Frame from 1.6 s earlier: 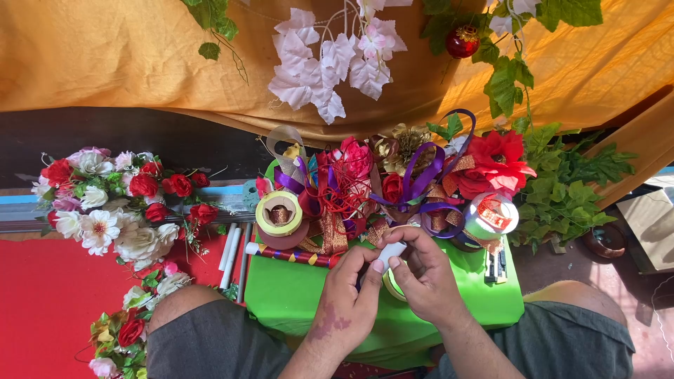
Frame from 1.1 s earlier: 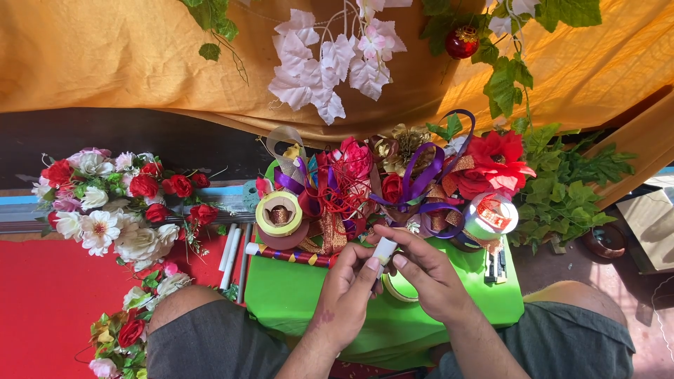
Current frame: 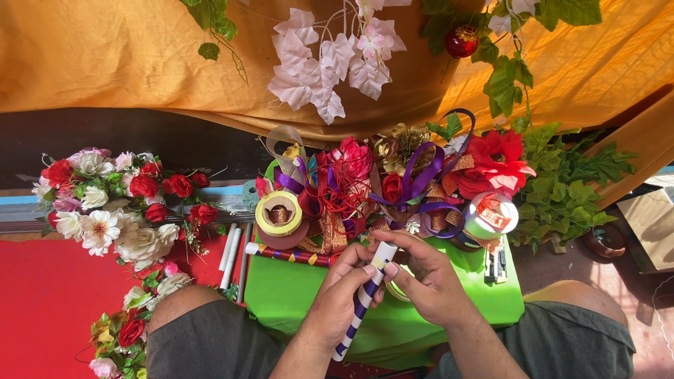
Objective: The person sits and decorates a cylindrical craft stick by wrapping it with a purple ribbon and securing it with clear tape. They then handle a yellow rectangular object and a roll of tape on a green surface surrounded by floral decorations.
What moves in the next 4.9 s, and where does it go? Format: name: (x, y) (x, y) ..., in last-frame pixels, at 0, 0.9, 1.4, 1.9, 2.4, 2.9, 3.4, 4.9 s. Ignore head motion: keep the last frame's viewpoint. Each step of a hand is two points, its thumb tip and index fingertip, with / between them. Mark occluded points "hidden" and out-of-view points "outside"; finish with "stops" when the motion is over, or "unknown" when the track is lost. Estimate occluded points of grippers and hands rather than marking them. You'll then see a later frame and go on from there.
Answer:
white stick wrapped in purple ribbon: (362, 300) (368, 276) (370, 276) (373, 284) (370, 274) (353, 279) (355, 277) (351, 274)
roll of yellow tape: (406, 280) (406, 280) (406, 280) (406, 280) (406, 280) (405, 273) (411, 269) (376, 243)
left hand: (373, 268)/(377, 265) (380, 263)/(380, 261) (379, 263)/(380, 261) (380, 268)/(384, 263) (384, 268)/(385, 264) (354, 247)/(367, 239) (356, 252)/(361, 239) (388, 270)/(375, 272)
right hand: (386, 266)/(377, 235) (388, 262)/(379, 239) (387, 261)/(380, 237) (389, 263)/(382, 236) (391, 260)/(387, 241) (393, 302)/(399, 289) (408, 294)/(412, 285) (400, 258)/(396, 239)

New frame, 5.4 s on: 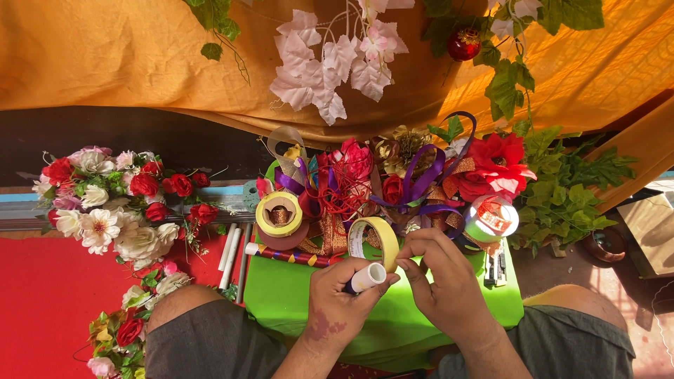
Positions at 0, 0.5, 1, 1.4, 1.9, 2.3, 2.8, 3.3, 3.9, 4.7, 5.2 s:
white stick wrapped in purple ribbon: (358, 283) (354, 278) (348, 274) (348, 272) (358, 276) (357, 275) (357, 274) (360, 273) (364, 274) (349, 279) (348, 281)
roll of yellow tape: (373, 244) (377, 245) (368, 248) (372, 249) (374, 239) (374, 239) (379, 243) (380, 243) (403, 247) (411, 283) (411, 283)
left hand: (396, 279)/(381, 276) (394, 278)/(384, 264) (378, 268)/(369, 277) (376, 264)/(370, 271) (386, 269)/(386, 253) (383, 271)/(376, 273) (385, 270)/(380, 275) (387, 268)/(380, 278) (397, 275)/(389, 260) (373, 265)/(374, 250) (384, 264)/(373, 259)
right hand: (405, 259)/(404, 257) (397, 267)/(395, 253) (389, 265)/(389, 261) (391, 269)/(389, 267) (390, 264)/(389, 255) (393, 263)/(394, 261) (392, 267)/(392, 267) (392, 264)/(393, 268) (406, 260)/(432, 238) (409, 259)/(404, 261) (394, 265)/(390, 263)

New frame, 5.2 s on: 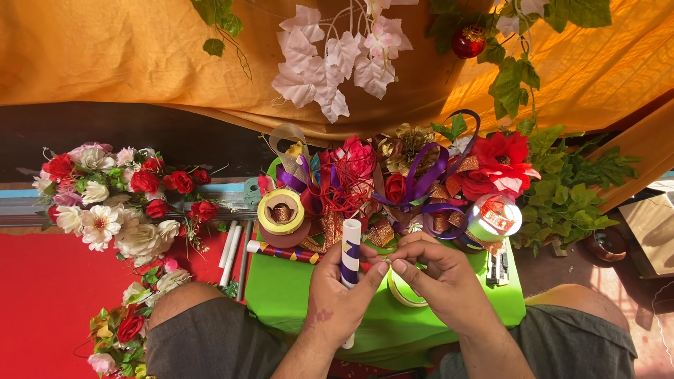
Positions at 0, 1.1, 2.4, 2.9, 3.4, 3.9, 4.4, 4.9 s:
white stick wrapped in purple ribbon: (350, 279) (356, 269) (355, 274) (352, 289) (342, 295) (343, 295) (346, 295) (346, 290)
left hand: (386, 263)/(374, 258) (382, 266)/(375, 252) (385, 270)/(376, 254) (382, 279)/(376, 266) (383, 280)/(372, 272) (383, 279)/(373, 273) (384, 272)/(373, 269) (383, 269)/(374, 265)
right hand: (396, 263)/(391, 262) (395, 263)/(393, 255) (397, 264)/(398, 266) (402, 269)/(398, 265) (397, 267)/(397, 262) (396, 267)/(397, 262) (395, 265)/(396, 262) (411, 254)/(407, 235)

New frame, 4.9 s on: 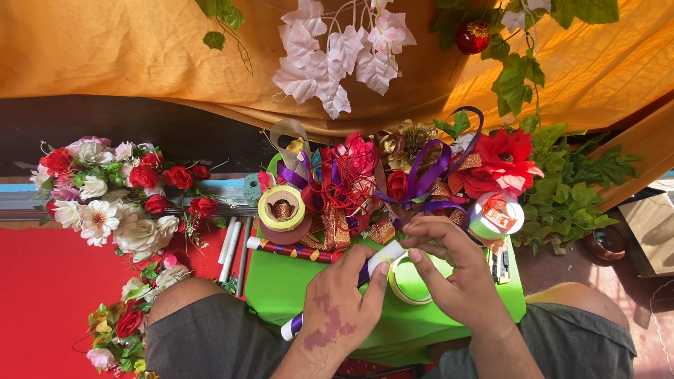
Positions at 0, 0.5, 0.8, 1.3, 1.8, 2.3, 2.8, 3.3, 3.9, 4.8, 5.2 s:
white stick wrapped in purple ribbon: (348, 287) (351, 287) (358, 284) (361, 282) (361, 280) (362, 276) (362, 269) stops
left hand: (385, 266)/(375, 263) (384, 268)/(377, 266) (385, 271)/(377, 265) (387, 268)/(375, 271) (382, 264)/(377, 271) (375, 257)/(377, 268) (378, 256)/(381, 246) (375, 254)/(378, 242) (377, 255)/(378, 241) stops
right hand: (413, 252)/(410, 233) (394, 266)/(400, 243) (395, 266)/(396, 254) (392, 268)/(393, 261) (390, 269)/(389, 259) (389, 265)/(394, 253) (389, 250)/(394, 243) (389, 251)/(391, 237) (391, 250)/(392, 240) stops

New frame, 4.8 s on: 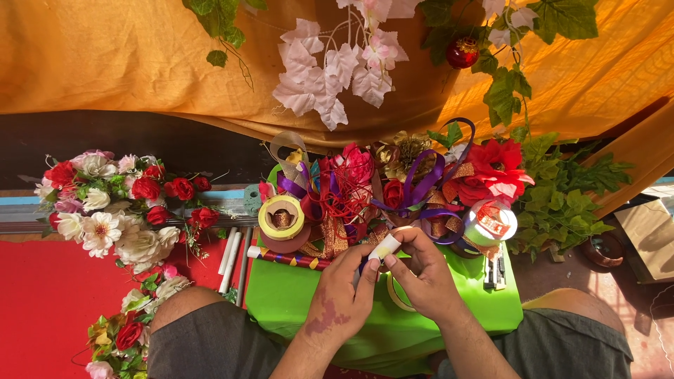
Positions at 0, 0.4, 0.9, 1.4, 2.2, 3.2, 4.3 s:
white stick wrapped in purple ribbon: (356, 274) (356, 277) (356, 278) (355, 280) (361, 273) (336, 211) (394, 229)
left hand: (375, 261)/(378, 247) (377, 262)/(380, 248) (378, 263)/(380, 246) (380, 264)/(382, 246) (379, 269)/(379, 253) (358, 253)/(345, 228) (389, 271)/(380, 245)
right hand: (387, 257)/(390, 245) (390, 258)/(395, 246) (392, 256)/(395, 247) (392, 259)/(397, 247) (410, 253)/(404, 228) (370, 284)/(389, 260) (398, 256)/(397, 235)

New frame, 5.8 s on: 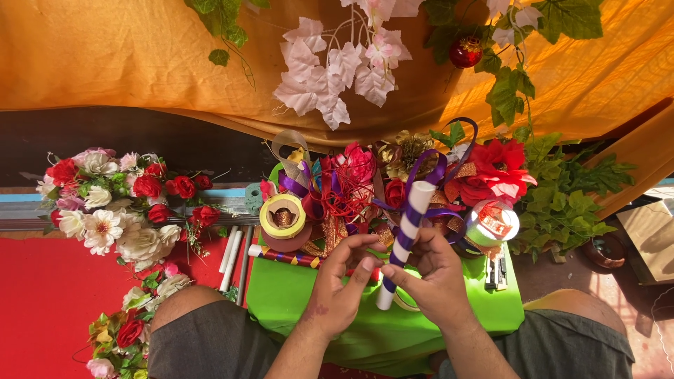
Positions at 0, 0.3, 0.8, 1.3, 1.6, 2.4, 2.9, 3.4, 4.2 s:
white stick wrapped in purple ribbon: (403, 244) (365, 254) (284, 232) (285, 238) (306, 241) (314, 247) (258, 246) (258, 243) (268, 243)
loose purple ribbon strip: (451, 178) (451, 178) (451, 178) (448, 183) (449, 211) (396, 237) (336, 254) (396, 234) (437, 215)
left hand: (372, 258)/(380, 240) (373, 264)/(368, 247) (274, 229)/(277, 215) (278, 234)/(284, 216) (302, 237)/(318, 226) (333, 243)/(330, 246) (276, 236)/(272, 228) (276, 231)/(269, 222) (273, 232)/(279, 223)
right hand: (383, 269)/(402, 240) (360, 289)/(379, 259) (444, 224)/(444, 220) (400, 242)/(397, 228) (424, 231)/(414, 233) (367, 271)/(371, 255) (384, 275)/(386, 276) (401, 254)/(401, 246) (331, 213)/(341, 203)

